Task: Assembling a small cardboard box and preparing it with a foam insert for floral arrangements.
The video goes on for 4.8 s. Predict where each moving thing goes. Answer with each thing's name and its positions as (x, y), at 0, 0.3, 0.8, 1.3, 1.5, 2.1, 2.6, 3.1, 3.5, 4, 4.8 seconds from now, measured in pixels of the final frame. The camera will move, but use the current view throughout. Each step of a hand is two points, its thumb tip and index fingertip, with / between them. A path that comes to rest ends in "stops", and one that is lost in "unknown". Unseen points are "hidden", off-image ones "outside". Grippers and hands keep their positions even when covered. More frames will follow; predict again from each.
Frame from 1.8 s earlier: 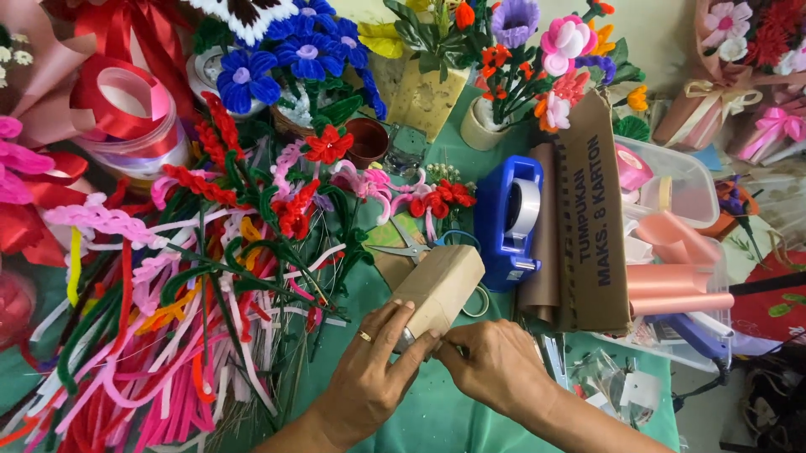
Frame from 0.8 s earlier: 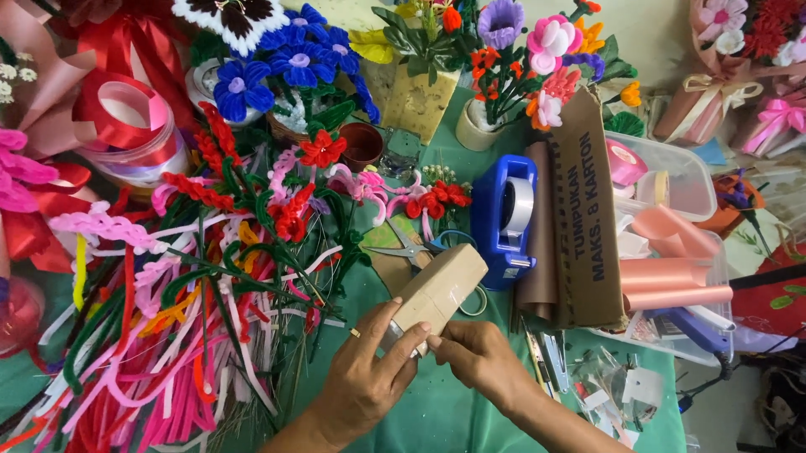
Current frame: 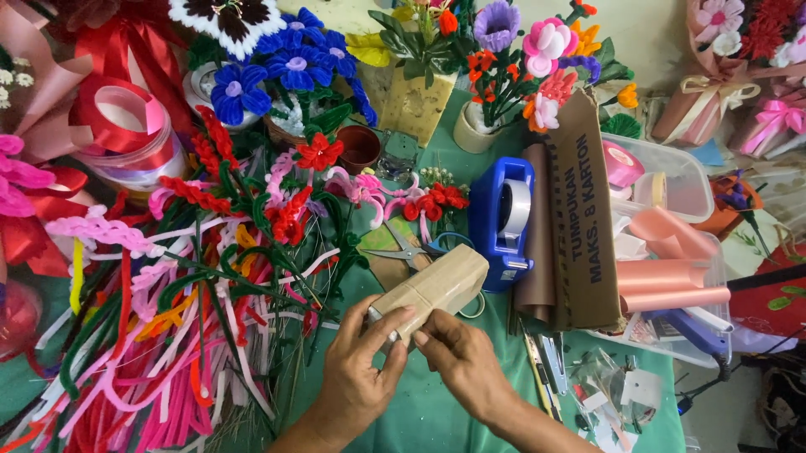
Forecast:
small cardboard box with white foam insert: (431, 293) (426, 291) (434, 302) (443, 344) (452, 349) (452, 336) (448, 356) (441, 359) (439, 351) (442, 356) (419, 387)
left hand: (401, 340)/(410, 310) (398, 347)/(404, 309) (386, 331)/(389, 310) (381, 338)/(391, 306) (388, 342)/(404, 321) (368, 316)/(391, 285) (402, 315)/(429, 297) (381, 319)/(421, 329) (380, 335)/(398, 307) (389, 347)/(402, 318) (412, 411)/(401, 353)
right hand: (414, 334)/(430, 354) (416, 331)/(425, 348) (413, 341)/(434, 351) (496, 327)/(487, 284) (495, 329)/(491, 290) (506, 340)/(516, 289) (497, 324)/(462, 301) (490, 328)/(464, 300) (474, 366)/(504, 290) (494, 366)/(498, 311) (466, 328)/(441, 296)

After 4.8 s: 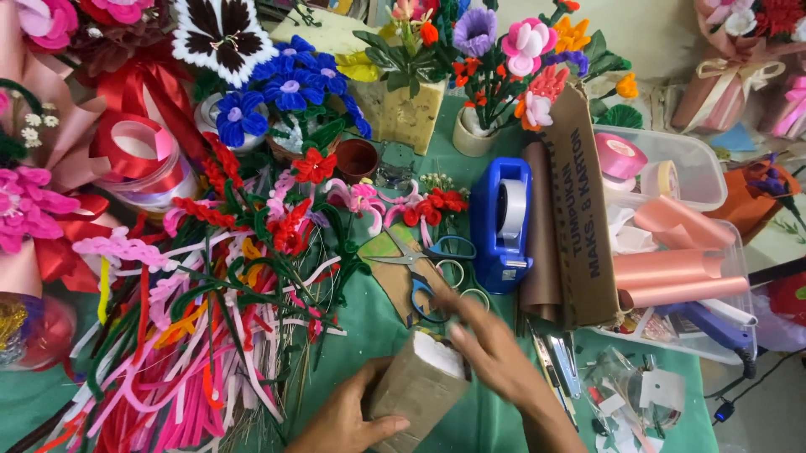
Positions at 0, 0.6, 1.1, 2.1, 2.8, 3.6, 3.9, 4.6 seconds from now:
small cardboard box with white foam insert: (417, 390) (378, 377) (371, 372) (381, 347) (394, 340) (405, 332) (392, 341) (398, 342)
flat cardboard piece with green strip: (403, 271) (403, 271) (403, 271) (401, 250) (487, 273) (502, 372) (457, 373) (461, 371)
blue-handled scissors: (413, 260) (406, 254) (410, 246) (426, 286) stops
left hand: (408, 413)/(401, 358) (368, 404)/(362, 352) (360, 401)/(355, 349) (355, 354)/(385, 337) (391, 368)/(376, 306) (399, 362)/(377, 315) (402, 368)/(371, 318) (406, 369)/(396, 340)
right hand: (452, 328)/(433, 299) (403, 272)/(415, 240) (423, 260)/(431, 262) (418, 244)/(421, 245) (516, 268)/(522, 275) (529, 346)/(526, 345) (481, 339)/(478, 349) (481, 334)/(481, 345)

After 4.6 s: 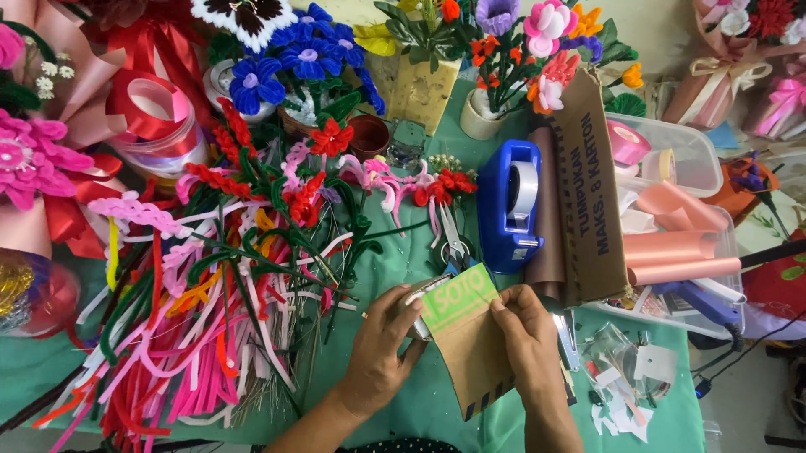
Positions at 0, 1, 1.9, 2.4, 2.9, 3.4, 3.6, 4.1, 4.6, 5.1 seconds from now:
small cardboard box with white foam insert: (418, 308) (420, 303) (420, 304) (417, 304) (427, 304) (440, 306) (448, 309) (443, 306) (423, 266) (455, 286)
flat cardboard piece with green strip: (474, 340) (485, 309) (473, 333) (474, 338) (495, 380) (498, 383) (501, 387) (496, 396) (491, 324) (508, 354)
left hand: (423, 336)/(420, 304) (425, 330)/(432, 305) (432, 332)/(415, 292) (434, 332)/(440, 311) (453, 369)/(455, 363) (438, 369)/(455, 357) (439, 365)/(456, 352) (452, 372)/(459, 366) (449, 352)/(459, 346) (481, 385)/(487, 370)
right hand: (498, 303)/(497, 313) (453, 340)/(453, 301) (498, 319)/(489, 269) (501, 330)/(493, 281) (504, 350)/(493, 321) (504, 356)/(492, 288) (512, 360)/(484, 277) (496, 356)/(480, 283) (541, 327)/(510, 301) (501, 318)/(476, 332)

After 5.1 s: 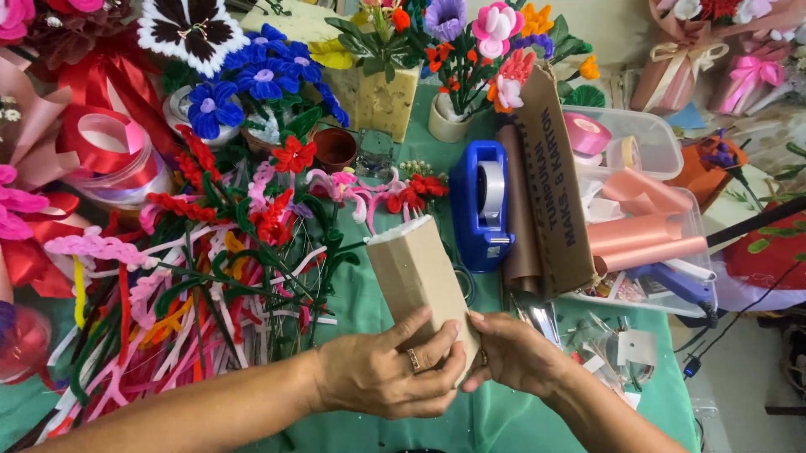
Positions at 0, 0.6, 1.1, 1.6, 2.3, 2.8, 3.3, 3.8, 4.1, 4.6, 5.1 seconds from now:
small cardboard box with white foam insert: (421, 292) (379, 270) (392, 324) (394, 310) (392, 319) (359, 291) (434, 327) (471, 303) (482, 308) (471, 332) (382, 363)
flat cardboard piece with green strip: (476, 355) (444, 359) (457, 376) (444, 375) (414, 403) (433, 337) (375, 340) (392, 317) (404, 285) (414, 279) (404, 286)
left hand: (446, 389)/(452, 374) (392, 315)/(401, 301) (404, 352)/(413, 318) (403, 337)/(408, 310) (382, 364)/(386, 333) (378, 377)/(384, 364) (412, 411)/(422, 402) (413, 373)/(351, 343) (417, 391)/(396, 313) (425, 396)/(408, 306) (397, 430)/(384, 363)
right hand: (471, 319)/(449, 335) (489, 301)/(462, 260) (453, 317)/(435, 285) (445, 317)/(432, 297) (423, 362)/(414, 333) (457, 352)/(456, 307) (462, 383)/(425, 349) (475, 368)/(460, 304) (476, 371)/(463, 312) (462, 382)/(466, 311) (425, 373)/(416, 316)

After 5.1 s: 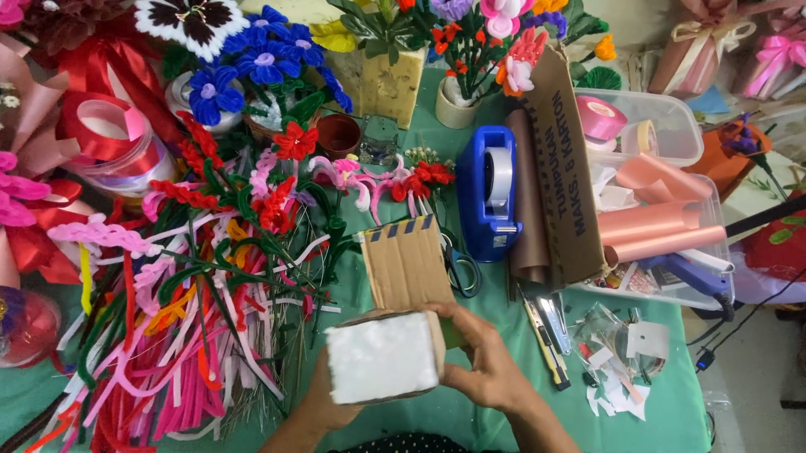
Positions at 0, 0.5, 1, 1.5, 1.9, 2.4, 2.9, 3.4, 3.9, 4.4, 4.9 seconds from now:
small cardboard box with white foam insert: (387, 355) (354, 337) (352, 356) (339, 346) (328, 334) (336, 334) (364, 367) (376, 360) (392, 348) (343, 227) (363, 315)
flat cardboard piece with green strip: (409, 277) (396, 277) (387, 278) (379, 277) (372, 266) (372, 258) (385, 271) (395, 275) (410, 276) (453, 282) (446, 308)
blue-handled scissors: (448, 249) (448, 249) (448, 249) (442, 244) (455, 246) (437, 368) (437, 365) (448, 369) (453, 359) (485, 347) (477, 370)
left hand: (402, 421)/(390, 354) (377, 372)/(354, 322) (357, 444)/(353, 400) (362, 448)/(349, 392) (358, 361)/(337, 315) (357, 373)/(349, 332) (346, 362)/(369, 313) (323, 353)/(375, 313) (383, 339)/(395, 314) (379, 268)/(381, 290) (435, 343)/(442, 329)
right hand: (430, 366)/(421, 308) (440, 333)/(416, 298) (432, 333)/(409, 298) (447, 289)/(459, 261) (483, 290)/(486, 262) (443, 381)/(433, 404) (423, 392)/(438, 395) (429, 389)/(471, 397) (428, 375)/(461, 392) (459, 372)/(479, 406) (448, 379)/(454, 414)

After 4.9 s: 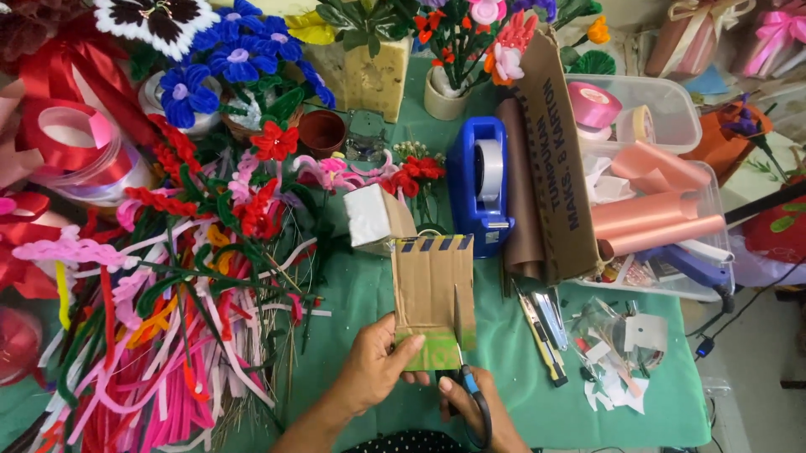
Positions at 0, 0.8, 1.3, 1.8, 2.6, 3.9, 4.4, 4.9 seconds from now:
small cardboard box with white foam insert: (378, 220) (378, 220) (378, 220) (378, 220) (395, 317) (382, 312) stops
flat cardboard piece with green strip: (433, 302) (428, 287) (433, 298) (430, 303) (498, 284) (448, 321) (444, 321) (443, 316)
blue-handled scissors: (463, 365) (453, 360) (454, 367) (462, 362) (505, 354) (467, 375) (463, 378) (469, 378)
left hand: (422, 338)/(430, 323) (407, 328)/(417, 325) (409, 332)/(415, 331) (414, 339)/(414, 326) (409, 356)/(388, 299) (411, 357)/(409, 343) (405, 359)/(412, 348) (409, 352)/(407, 330)
right hand: (436, 374)/(443, 408) (451, 385)/(434, 400) (441, 388)/(458, 390) (447, 384)/(480, 386) (480, 369)/(496, 385) (444, 397)/(473, 405) (439, 399)/(468, 406) (453, 408)/(477, 398)

